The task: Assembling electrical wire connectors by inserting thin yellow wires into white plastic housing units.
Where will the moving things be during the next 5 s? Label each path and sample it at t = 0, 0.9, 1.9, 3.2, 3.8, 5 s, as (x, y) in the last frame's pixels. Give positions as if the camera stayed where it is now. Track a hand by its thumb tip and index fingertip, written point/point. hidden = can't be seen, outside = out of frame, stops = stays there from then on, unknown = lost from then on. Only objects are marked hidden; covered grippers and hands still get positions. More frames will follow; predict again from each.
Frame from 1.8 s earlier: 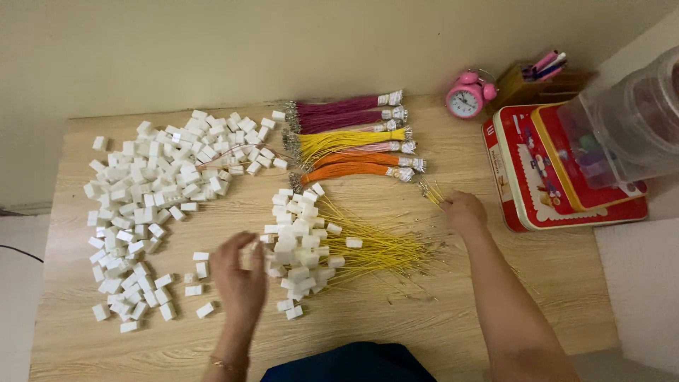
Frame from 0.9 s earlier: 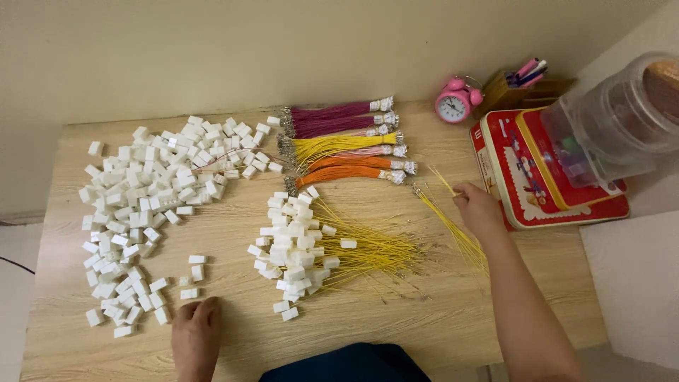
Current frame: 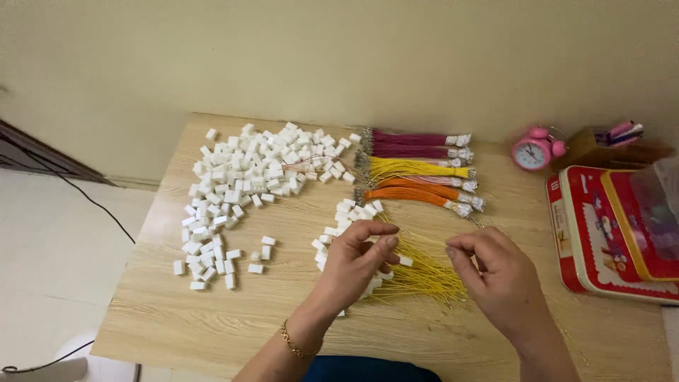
white plastic connector housing: (375, 240) (383, 231) (384, 239) (391, 247) (395, 253) (388, 255)
thin yellow wire: (433, 241) (415, 250) (408, 254) (410, 257) (410, 259) (399, 260)
left hand: (394, 242)/(397, 233) (374, 230)/(381, 216) (373, 234)/(385, 217) (379, 237)/(390, 221) (385, 247)/(395, 233) (377, 248)/(386, 238)
right hand: (453, 256)/(450, 247) (426, 259)/(427, 253) (418, 264)/(421, 259) (424, 262)/(425, 263) (411, 263)/(416, 261) (400, 261)/(407, 262)

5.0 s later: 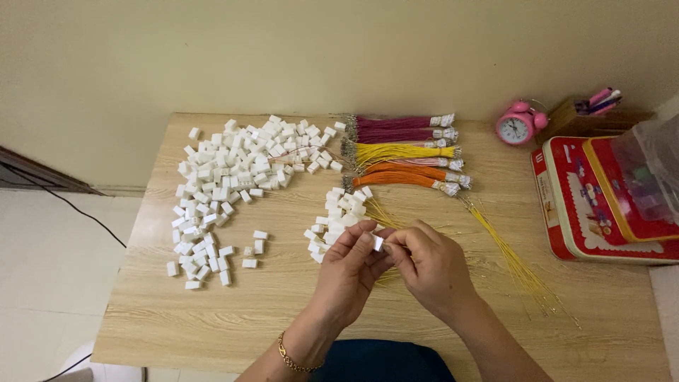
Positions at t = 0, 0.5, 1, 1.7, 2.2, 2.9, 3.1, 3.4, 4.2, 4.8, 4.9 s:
white plastic connector housing: (377, 242) (378, 241) (377, 241) (374, 241) (377, 241) (370, 229) (376, 235) stops
left hand: (365, 236)/(374, 225) (369, 236)/(374, 223) (366, 235)/(373, 223) (370, 238)/(374, 226) (371, 237)/(378, 226) (356, 221)/(366, 211) (363, 227)/(372, 214) (363, 224)/(371, 213) (371, 230)/(380, 214) stops
right hand: (389, 247)/(396, 247) (392, 252)/(396, 249) (392, 250)/(396, 247) (390, 253)/(394, 247) (393, 252)/(395, 248) (405, 252)/(407, 247) stops

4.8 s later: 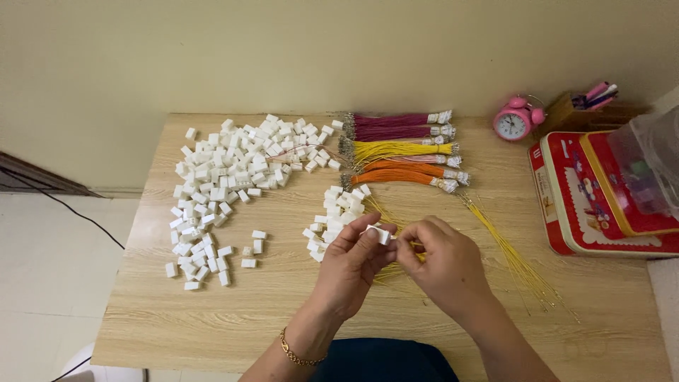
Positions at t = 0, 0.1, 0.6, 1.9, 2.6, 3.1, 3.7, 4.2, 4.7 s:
white plastic connector housing: (380, 235) (377, 235) (376, 232) (383, 239) (381, 237) (355, 221) hidden hidden hidden
white plastic connector housing: (259, 235) (259, 235) (259, 235) (259, 235) (259, 235) (259, 235) (263, 236) (266, 237) (279, 212)
left hand: (371, 232)/(379, 217) (370, 232)/(378, 215) (366, 229)/(377, 213) (372, 235)/(382, 219) (372, 236)/(381, 218) (356, 229)/(356, 217) (279, 235)/(273, 221) (270, 250)/(260, 234) (294, 218)/(283, 199)
right hand: (403, 250)/(407, 246) (401, 251)/(404, 249) (406, 253)/(405, 248) (401, 249)/(404, 250) (398, 248)/(402, 245) (411, 236)/(411, 236) (475, 212)/(479, 215) (512, 196)/(514, 192) (477, 231)/(480, 224)

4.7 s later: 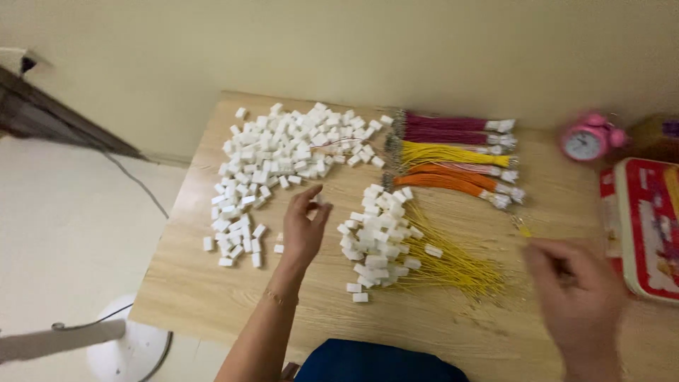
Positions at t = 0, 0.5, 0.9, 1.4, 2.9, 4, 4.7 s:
white plastic connector housing: (317, 199) (412, 243) (411, 245) (427, 250) (430, 255) (425, 240) hidden
thin yellow wire: (526, 240) (448, 259) (439, 254) (443, 254) (440, 258) (430, 242) hidden
left hand: (330, 207)/(321, 187) (406, 243)/(413, 212) (396, 229)/(398, 216) (404, 233)/(412, 218) (410, 240)/(416, 228) (412, 239)/(412, 227) (302, 229)/(297, 218)
right hand: (530, 253)/(535, 246) (460, 275)/(458, 264) (453, 269)/(460, 266) (459, 265)/(461, 265) (456, 266)/(456, 264) (439, 252)/(438, 250) (529, 248)/(533, 251)

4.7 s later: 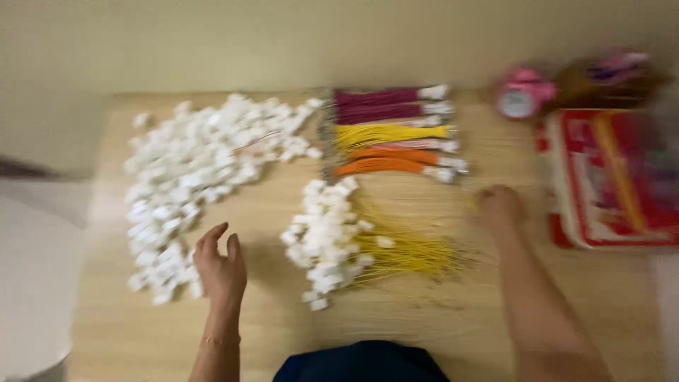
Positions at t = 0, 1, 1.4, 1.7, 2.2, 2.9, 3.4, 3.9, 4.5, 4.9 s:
white plastic connector housing: hidden (261, 215) (306, 260) (312, 252) (329, 264) (339, 267) (349, 271) (347, 272) (344, 263) (339, 263)
thin yellow wire: hidden hidden (394, 263) (367, 275) (366, 278) (369, 277) (370, 281) (371, 277) (369, 272) (364, 270)
left hand: (234, 240)/(227, 228) (258, 219)/(259, 186) (293, 248)/(304, 226) (298, 245)/(312, 211) (312, 256)/(326, 227) (320, 259)/(336, 227) (331, 263)/(342, 240) (333, 264)/(341, 246) (333, 259)/(338, 239) (327, 260)/(332, 238)
right hand: (482, 197)/(486, 200) (627, 154)/(629, 139) (420, 274)/(419, 265) (389, 288)/(391, 279) (386, 288)/(388, 288) (383, 280)/(388, 283) (384, 284)/(385, 288) (374, 277)/(381, 279) (368, 280)/(368, 273) (362, 278)/(363, 279)

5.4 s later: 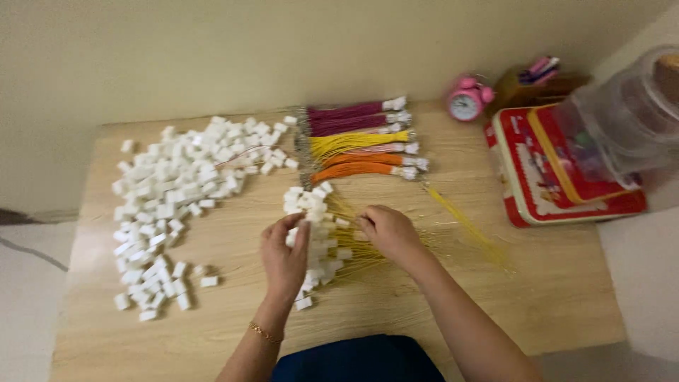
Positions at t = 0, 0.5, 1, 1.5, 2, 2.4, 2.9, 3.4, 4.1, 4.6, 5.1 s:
white plastic connector housing: (201, 271) (214, 257) (230, 242) (249, 224) (312, 205) (314, 211) (328, 218) (320, 219) (325, 219) (332, 223) (335, 222)
thin yellow wire: hidden hidden hidden (456, 179) (468, 146) (441, 159) (349, 229) stops
left hand: (308, 226)/(303, 218) (224, 255)/(215, 247) (209, 282)/(205, 275) (245, 231)/(249, 216) (303, 217)/(310, 202) (308, 221)/(314, 199) (318, 217)/(321, 196) (308, 217)/(314, 200) (313, 216)/(317, 201) (321, 220)/(320, 209) (324, 216)/(321, 211)
right hand: (363, 222)/(366, 224) (453, 200)/(459, 201) (457, 200)/(466, 206) (460, 186)/(461, 181) (472, 156)/(471, 145) (447, 166)/(444, 159) (360, 241)/(358, 234) (368, 233)/(367, 229) (365, 225)/(365, 229) (358, 223)/(355, 230) (354, 219)/(355, 229)

